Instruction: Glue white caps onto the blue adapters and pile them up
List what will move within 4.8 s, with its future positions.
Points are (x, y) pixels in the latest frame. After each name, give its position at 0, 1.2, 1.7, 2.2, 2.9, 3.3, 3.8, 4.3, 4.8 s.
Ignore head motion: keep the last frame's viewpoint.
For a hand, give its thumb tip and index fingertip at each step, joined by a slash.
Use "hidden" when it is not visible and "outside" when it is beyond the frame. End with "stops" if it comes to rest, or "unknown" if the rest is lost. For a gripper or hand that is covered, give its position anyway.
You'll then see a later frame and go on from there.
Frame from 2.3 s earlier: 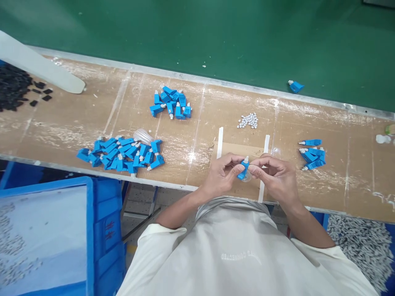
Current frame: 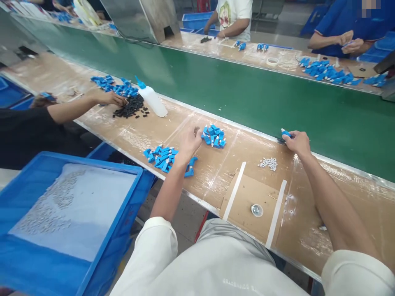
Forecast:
blue adapter with white tip: (286, 135) (293, 215) (279, 215) (249, 191) (241, 188) (247, 195) (258, 210) (255, 208) (251, 208)
thin wooden glue stick: hidden hidden hidden (258, 199) (259, 206) (265, 208) (270, 210) (265, 209) (262, 211)
left hand: (202, 132)/(204, 130) (217, 135)/(222, 136) (275, 202)/(286, 198) (248, 181)/(246, 183) (246, 184)/(248, 181) (249, 192)/(252, 189) (258, 208)/(257, 208) (257, 208)/(256, 207) (255, 208)/(256, 208)
right hand: (282, 136)/(283, 138) (293, 211)/(282, 206) (285, 206)/(268, 205) (258, 204)/(257, 200) (261, 206)/(258, 206) (271, 204)/(270, 207) (282, 215)/(281, 213) (273, 214)/(272, 209) (269, 215)/(265, 211)

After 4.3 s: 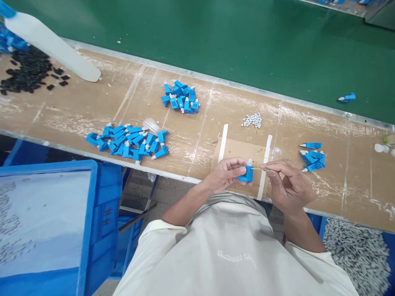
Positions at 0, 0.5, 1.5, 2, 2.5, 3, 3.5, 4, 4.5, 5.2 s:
blue adapter with white tip: (248, 173) (246, 173) (226, 157) (224, 146) (227, 147) (257, 160) (256, 164) (252, 164) stops
thin wooden glue stick: (257, 168) (254, 170) (252, 167) (257, 163) (263, 158) (270, 153) (266, 153) hidden hidden hidden
small white cap: hidden hidden hidden hidden (260, 130) (271, 160) (269, 160) (261, 161) (258, 163) hidden
left hand: (248, 169)/(247, 168) (246, 170)/(246, 169) (226, 156)/(227, 152) (226, 145)/(227, 141) (229, 144)/(228, 141) (259, 156)/(256, 155) (258, 161)/(256, 160) (254, 160)/(252, 159) stops
right hand: (266, 171)/(265, 167) (262, 172)/(258, 171) (256, 166)/(252, 162) (259, 128)/(256, 130) (257, 130)/(259, 134) (277, 160)/(271, 160) (274, 157)/(268, 157) (267, 158)/(263, 159) (259, 162)/(259, 164) (253, 161)/(255, 165)

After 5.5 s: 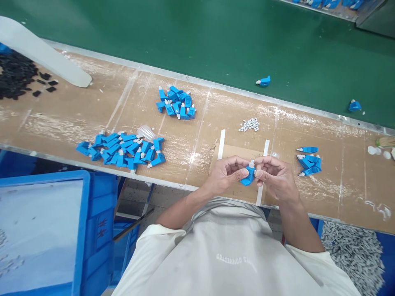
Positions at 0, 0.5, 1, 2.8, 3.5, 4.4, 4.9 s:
blue adapter with white tip: (249, 174) (250, 178) (249, 174) (171, 97) hidden hidden hidden
blue adapter with white tip: (354, 106) (354, 106) (354, 106) (354, 106) (354, 106) (312, 95) (323, 135)
left hand: (252, 171)/(251, 169) (253, 177)/(250, 175) (252, 173)/(242, 164) (179, 99)/(175, 101) (215, 155)/(217, 150) (207, 169)/(207, 168) (208, 167)/(205, 166)
right hand: (254, 173)/(254, 165) (255, 176)/(252, 166) (256, 174)/(248, 165) (256, 182)/(254, 166) (241, 98)/(242, 90) (300, 96)/(302, 98) (320, 146)/(316, 135)

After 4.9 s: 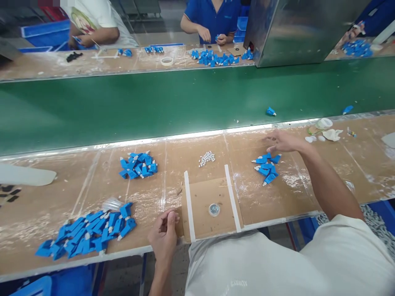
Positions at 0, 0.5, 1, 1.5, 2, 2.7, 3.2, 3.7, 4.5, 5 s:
blue adapter with white tip: (260, 142) (284, 166) stops
blue adapter with white tip: (271, 112) (267, 114) (231, 222) (172, 239) (167, 228) (166, 233) (178, 228) (179, 225) (157, 217) (153, 216)
thin wooden glue stick: hidden hidden hidden (221, 189) (211, 204) (213, 203) (209, 209) (203, 210) (194, 175) (207, 146)
left hand: (173, 212)/(173, 210) (166, 213)/(166, 211) (222, 191)/(232, 185) (184, 207)/(187, 205) (182, 204)/(185, 204) (187, 210)/(195, 211) (197, 211)/(208, 210) (196, 209)/(206, 209) (173, 206)/(182, 205) (165, 207)/(179, 203)
right hand: (266, 151)/(261, 143) (266, 115)/(267, 115) (243, 188)/(229, 191) (223, 199)/(221, 188) (208, 206)/(209, 203) (215, 197)/(217, 199) (218, 206)/(213, 204) (212, 211)/(201, 214) (198, 177)/(195, 175) (207, 146)/(210, 148)

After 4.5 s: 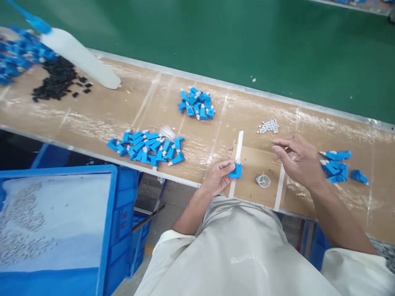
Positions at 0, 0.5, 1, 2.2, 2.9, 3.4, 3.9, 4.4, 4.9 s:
blue adapter with white tip: (236, 170) (233, 170) (245, 161) (272, 174) (269, 174) (225, 131) (215, 125) stops
blue adapter with white tip: outside outside outside outside outside outside (375, 101) hidden (339, 189)
thin wooden glue stick: (268, 144) (286, 116) hidden hidden hidden hidden hidden hidden (281, 165)
left hand: (237, 165)/(238, 167) (231, 162)/(235, 164) (250, 153)/(248, 158) (281, 171)/(275, 167) (276, 170)/(273, 167) (233, 134)/(229, 131) (270, 165)/(269, 159) (299, 171)/(291, 156) (270, 164)/(264, 158)
right hand: (275, 148)/(268, 144) (287, 117)/(288, 120) (278, 133)/(272, 138) (290, 170)/(279, 173) (282, 170)/(277, 173) (316, 136)/(318, 134) (347, 106)/(343, 110) (304, 174)/(291, 162) (279, 179)/(280, 167)

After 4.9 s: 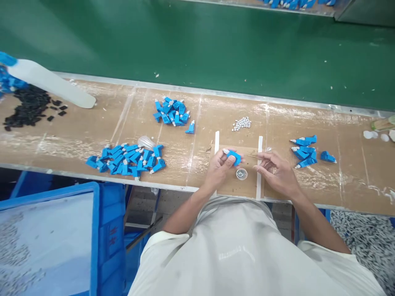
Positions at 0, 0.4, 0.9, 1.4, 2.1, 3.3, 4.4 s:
blue adapter with white tip: (233, 157) (217, 154) (216, 154) (230, 171) (215, 175) (177, 162) (201, 181)
thin wooden glue stick: (252, 155) (237, 165) (244, 172) (250, 170) (245, 171) hidden hidden
left hand: (236, 155)/(236, 152) (223, 152)/(224, 150) (225, 156)/(226, 155) (239, 168)/(244, 174) (237, 170)/(242, 175) (221, 163)/(227, 168) (231, 168)/(235, 167)
right hand: (251, 168)/(252, 157) (237, 171)/(235, 166) (249, 172)/(244, 171) (263, 167)/(257, 167) (251, 172)/(243, 172) (250, 126)/(247, 131) (236, 166)/(238, 169)

